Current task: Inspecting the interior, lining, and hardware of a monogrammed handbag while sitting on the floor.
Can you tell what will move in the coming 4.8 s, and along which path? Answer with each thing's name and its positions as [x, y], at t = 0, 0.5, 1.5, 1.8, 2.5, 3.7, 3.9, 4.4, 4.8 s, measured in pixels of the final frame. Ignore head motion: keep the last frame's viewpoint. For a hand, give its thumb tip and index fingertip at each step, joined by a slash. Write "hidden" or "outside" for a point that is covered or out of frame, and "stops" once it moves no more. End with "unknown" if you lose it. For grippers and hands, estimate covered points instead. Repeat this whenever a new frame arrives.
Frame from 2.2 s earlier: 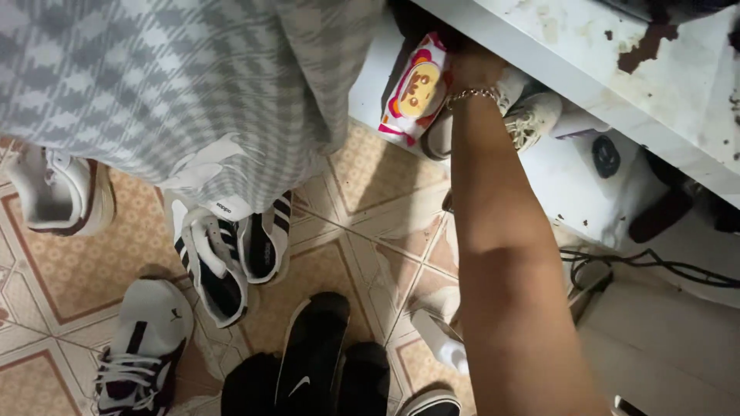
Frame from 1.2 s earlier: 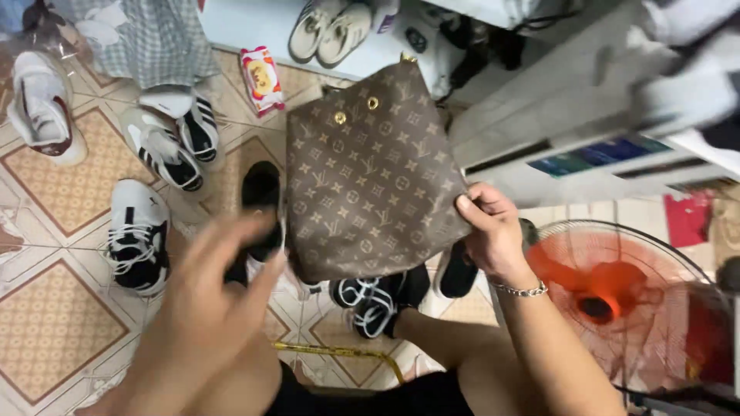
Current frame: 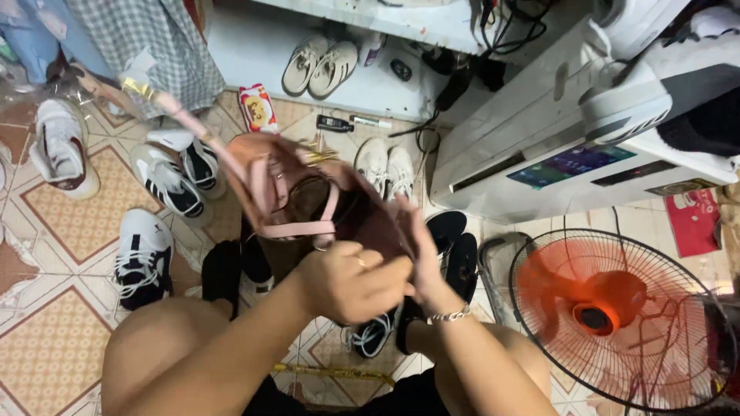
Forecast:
brown monogrammed handbag with pink lining: [318, 208] [353, 215] [380, 210] [367, 205] [365, 213] [369, 214] [366, 216] stops
left hand: [402, 283]/[384, 278] [387, 275]/[388, 259] [327, 187]/[333, 160] [305, 180]/[313, 155] [314, 190]/[332, 163] [300, 186]/[321, 159] [296, 186]/[314, 157] [302, 190]/[320, 161] [318, 196]/[335, 167]
right hand: [424, 210]/[388, 198] [408, 239]/[413, 194] [458, 226]/[446, 187] [446, 219]/[433, 184] [448, 210]/[444, 187] [453, 217]/[453, 212] [449, 219]/[449, 216] [452, 219]/[455, 218] [437, 209]/[444, 190]

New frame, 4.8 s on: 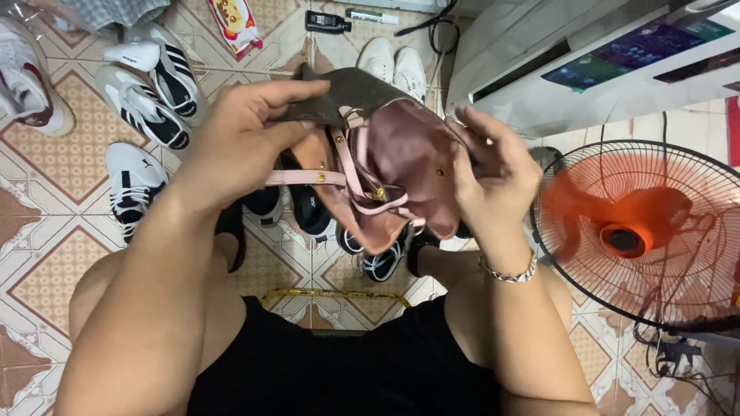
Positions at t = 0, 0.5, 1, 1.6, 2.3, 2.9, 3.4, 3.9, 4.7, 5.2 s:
brown monogrammed handbag with pink lining: [372, 159] [347, 165] [336, 149] [340, 148] [373, 181] [397, 237] [374, 197] [375, 200] [379, 200] [383, 197]
left hand: [309, 128]/[329, 88] [297, 115]/[311, 75] [282, 104]/[296, 60] [273, 99]/[286, 53] [333, 147]/[334, 73] [383, 178]/[388, 191] [376, 162]/[391, 164] [382, 164]/[388, 178] [378, 162]/[394, 157] [374, 157]/[391, 156]
right hand: [459, 141]/[470, 116] [428, 153]/[419, 119] [414, 154]/[422, 130] [440, 136]/[445, 102] [426, 164]/[418, 163] [437, 160]/[454, 147] [396, 155]/[402, 145] [395, 150]/[401, 146] [404, 145]/[410, 141] [408, 140]/[417, 139]

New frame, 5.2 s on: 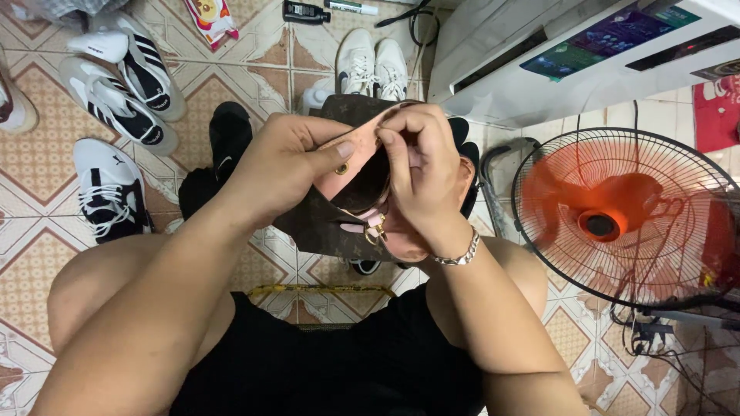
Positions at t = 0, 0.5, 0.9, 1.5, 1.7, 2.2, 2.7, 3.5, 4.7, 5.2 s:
right hand: [384, 129]/[393, 127] [431, 114]/[432, 119] [435, 112]/[464, 97] [377, 131]/[385, 127] [454, 107]/[455, 108] [375, 133]/[386, 125] [462, 110]/[462, 114] [408, 121]/[410, 123] [402, 120]/[412, 113] [434, 113]/[438, 115]

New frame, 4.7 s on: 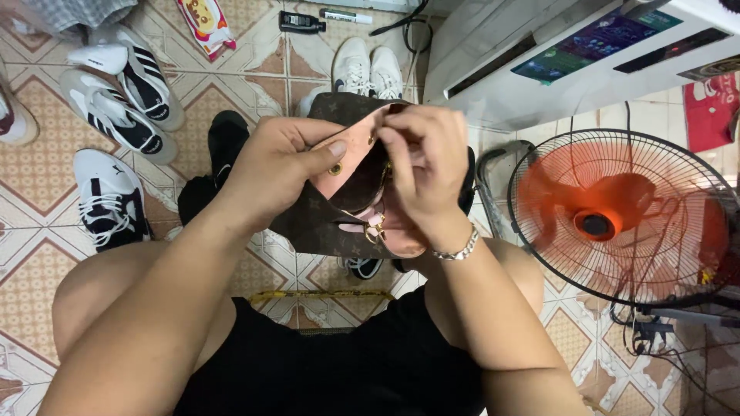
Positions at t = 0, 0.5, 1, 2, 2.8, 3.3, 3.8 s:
left hand: [341, 147]/[358, 142] [343, 145]/[360, 142] [342, 149]/[360, 144] [343, 151]/[361, 142] [343, 150]/[359, 147] [346, 154]/[366, 150] [349, 157]/[362, 159]
right hand: [394, 123]/[403, 115] [425, 115]/[429, 117] [371, 132]/[384, 124] [365, 142]/[373, 138] [386, 128]/[391, 128] [379, 134]/[382, 131] [381, 134]/[384, 131]

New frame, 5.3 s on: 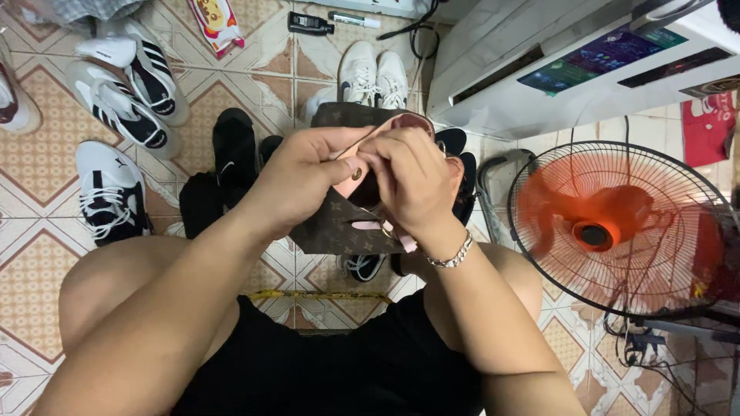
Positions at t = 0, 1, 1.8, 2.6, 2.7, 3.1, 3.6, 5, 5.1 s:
left hand: [359, 166]/[382, 136] [357, 161]/[380, 131] [345, 146]/[367, 118] [349, 151]/[371, 120] [347, 150]/[370, 121] [350, 152]/[371, 121] [351, 155]/[376, 125] stops
right hand: [366, 156]/[372, 148] [372, 156]/[373, 150] [375, 150]/[382, 138] [435, 132]/[437, 133] [477, 123]/[470, 125] [373, 149]/[383, 139] [416, 134]/[419, 133] [378, 146]/[387, 142] [401, 133]/[407, 132]

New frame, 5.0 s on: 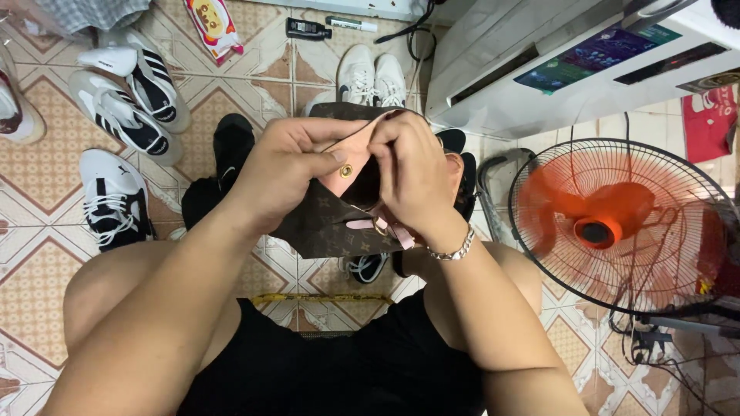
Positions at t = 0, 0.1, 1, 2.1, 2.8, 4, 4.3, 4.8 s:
brown monogrammed handbag with pink lining: [361, 187] [359, 187] [363, 189] [377, 193] [380, 190] [363, 207] [363, 245] [371, 190]
left hand: [345, 157]/[370, 127] [344, 157]/[369, 127] [329, 148]/[356, 113] [301, 147]/[330, 115] [316, 121]/[338, 114] [338, 135]/[332, 145] [368, 209]/[330, 222] [356, 161]/[341, 183]
right hand: [371, 146]/[379, 142] [394, 133]/[400, 131] [427, 122]/[444, 89] [450, 154]/[442, 158] [460, 144]/[449, 144] [424, 159]/[419, 161] [415, 174]/[412, 174] [413, 153]/[421, 120]

